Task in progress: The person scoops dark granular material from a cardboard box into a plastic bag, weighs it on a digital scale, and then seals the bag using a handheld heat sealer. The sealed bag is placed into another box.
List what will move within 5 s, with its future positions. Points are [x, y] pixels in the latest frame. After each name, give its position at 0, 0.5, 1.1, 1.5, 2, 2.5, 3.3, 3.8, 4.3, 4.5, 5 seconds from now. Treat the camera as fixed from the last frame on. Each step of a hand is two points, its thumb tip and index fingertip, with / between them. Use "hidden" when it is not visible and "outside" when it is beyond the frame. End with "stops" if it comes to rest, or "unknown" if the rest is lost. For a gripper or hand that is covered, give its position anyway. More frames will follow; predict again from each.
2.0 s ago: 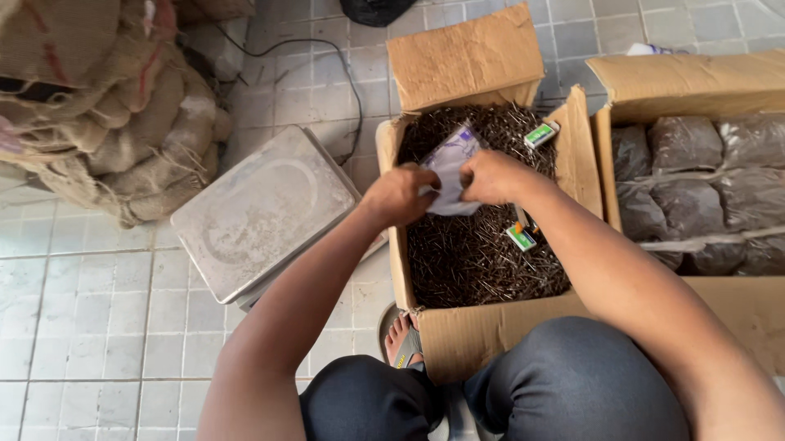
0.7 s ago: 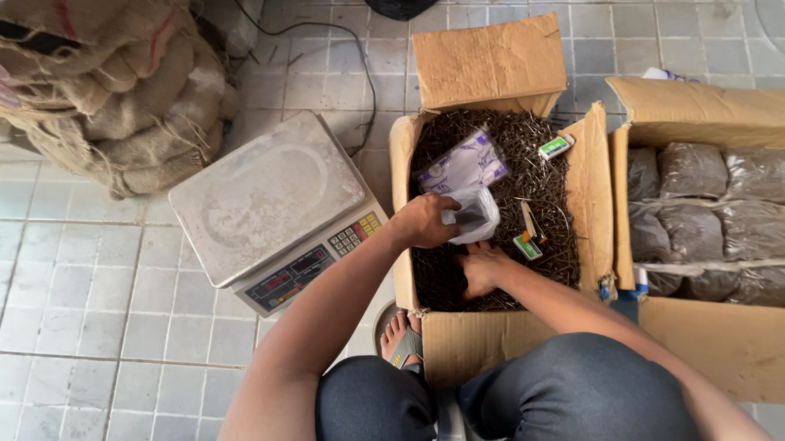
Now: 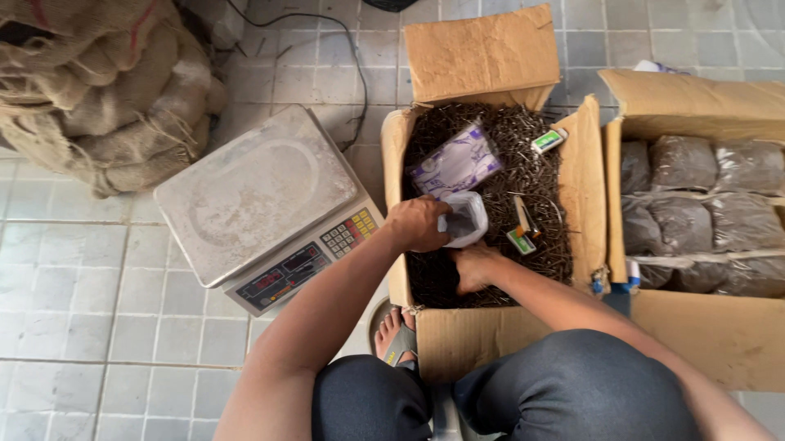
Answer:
handful of dark nails: hidden hidden hidden hidden hidden hidden [520, 211] [483, 206] [466, 209] hidden hidden
left hand: [450, 238]/[449, 215] [447, 230]/[445, 211] [451, 241]/[446, 213] [447, 233]/[443, 209] [449, 234]/[443, 209] [449, 233]/[451, 213] [452, 237]/[453, 198] [463, 240]/[458, 200] [468, 233]/[461, 194] [464, 230]/[461, 191] [445, 218]/[449, 207]
right hand: [454, 287]/[456, 266] [464, 277]/[462, 253] [461, 280]/[462, 264] [468, 273]/[464, 257] [471, 280]/[465, 254] [476, 272]/[472, 262] [524, 222]/[521, 203] [484, 208]/[484, 195] [482, 212]/[466, 193] [483, 209]/[468, 194] [489, 203]/[487, 203]

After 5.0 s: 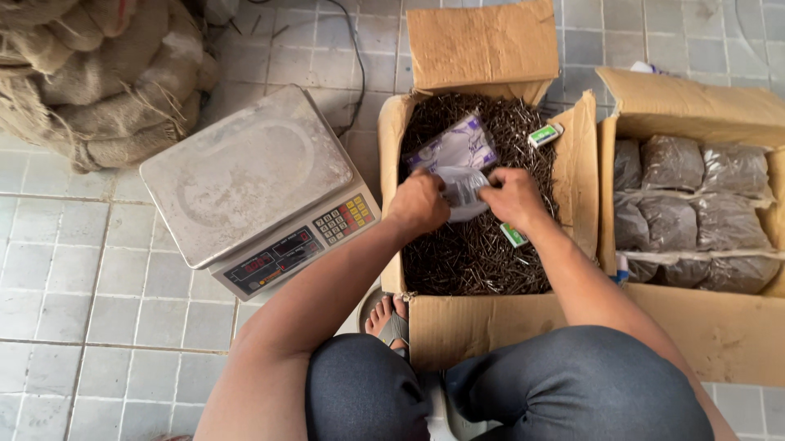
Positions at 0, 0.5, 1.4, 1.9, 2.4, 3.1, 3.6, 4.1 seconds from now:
clear plastic bag: [462, 195] [456, 195] [458, 206] [462, 202] [459, 210] [457, 210] [457, 212] [466, 206]
small green box: [514, 234] [506, 224] [508, 147] [507, 167] stops
slim metal tool with orange tip: hidden [512, 204] [510, 132] [506, 146] stops
right hand: [485, 191]/[484, 191] [491, 232]/[515, 194] [503, 159]/[507, 129] [455, 274]/[446, 252] [447, 288]/[429, 252] [447, 283]/[432, 253] [455, 277]/[452, 268] [487, 254]/[482, 244]

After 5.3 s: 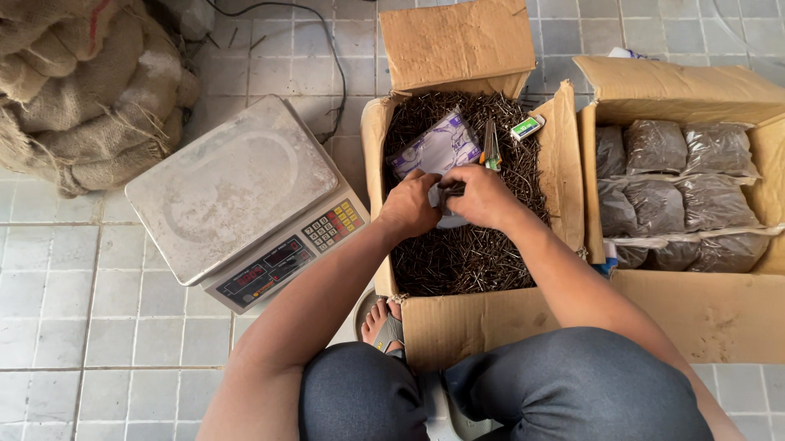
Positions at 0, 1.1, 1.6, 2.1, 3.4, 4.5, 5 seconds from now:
clear plastic bag: [446, 211] [458, 201] [456, 200] [454, 200] [459, 202] [453, 195] [448, 193]
left hand: [439, 210]/[440, 181] [432, 203]/[441, 182] [432, 204]/[440, 181] [431, 203]/[439, 180] [434, 205]/[442, 183] [433, 197]/[433, 176] [423, 198]/[430, 178]
right hand: [449, 198]/[443, 187] [468, 226]/[485, 193] [466, 234]/[485, 202] [474, 232]/[490, 206] [484, 240]/[489, 226] [502, 206]/[504, 193] [504, 198]/[501, 181]

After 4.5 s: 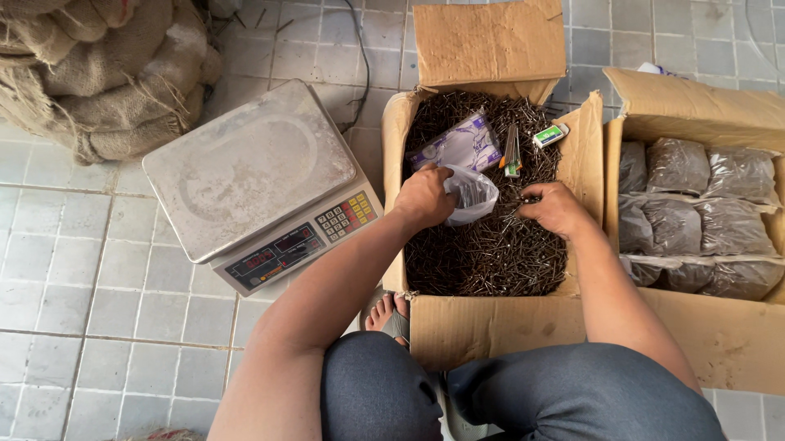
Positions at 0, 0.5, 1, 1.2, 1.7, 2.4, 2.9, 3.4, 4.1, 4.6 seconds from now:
clear plastic bag: [471, 196] [466, 194] [467, 196] [467, 197] [449, 200] [460, 190] [474, 185] [463, 201] [484, 201] [469, 213]
handful of dark nails: [525, 203] [525, 189] [517, 170] [485, 167] [452, 185] hidden hidden hidden hidden hidden
left hand: [450, 196]/[452, 175] [441, 196]/[450, 177] [444, 195]/[452, 170] [445, 198]/[451, 172] [437, 194]/[446, 170] [433, 195]/[436, 192] [444, 187]/[442, 190] [448, 187]/[453, 176] [447, 193]/[459, 193] [445, 205]/[462, 202]
right hand: [519, 211]/[522, 199] [523, 204]/[522, 186] [509, 184]/[512, 167] [476, 179]/[480, 165] [455, 192]/[442, 185] [478, 179]/[470, 175] [496, 175]/[490, 168] [467, 189]/[472, 177] [489, 187]/[495, 179] [483, 215]/[475, 208]

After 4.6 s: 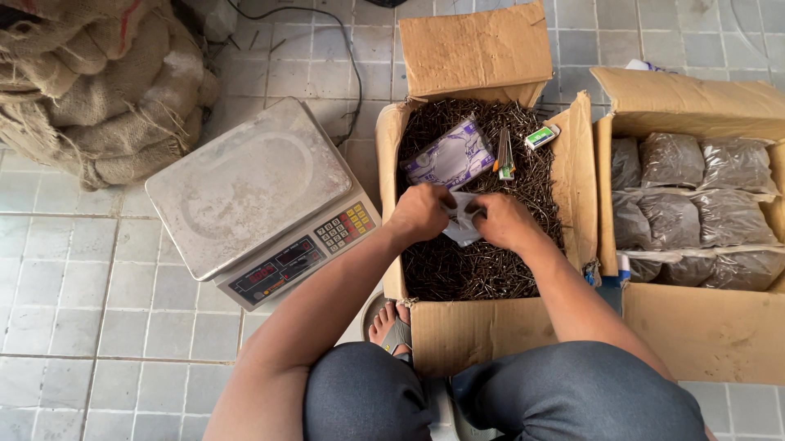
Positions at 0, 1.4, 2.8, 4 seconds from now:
clear plastic bag: [462, 218] [458, 214] [449, 201] [460, 198]
left hand: [439, 211]/[455, 207] [434, 215]/[436, 219] [421, 210]/[430, 206] [443, 207]/[449, 187]
right hand: [476, 219]/[468, 213] [491, 231]/[483, 225] [499, 203]/[498, 199] [476, 263]/[495, 229]

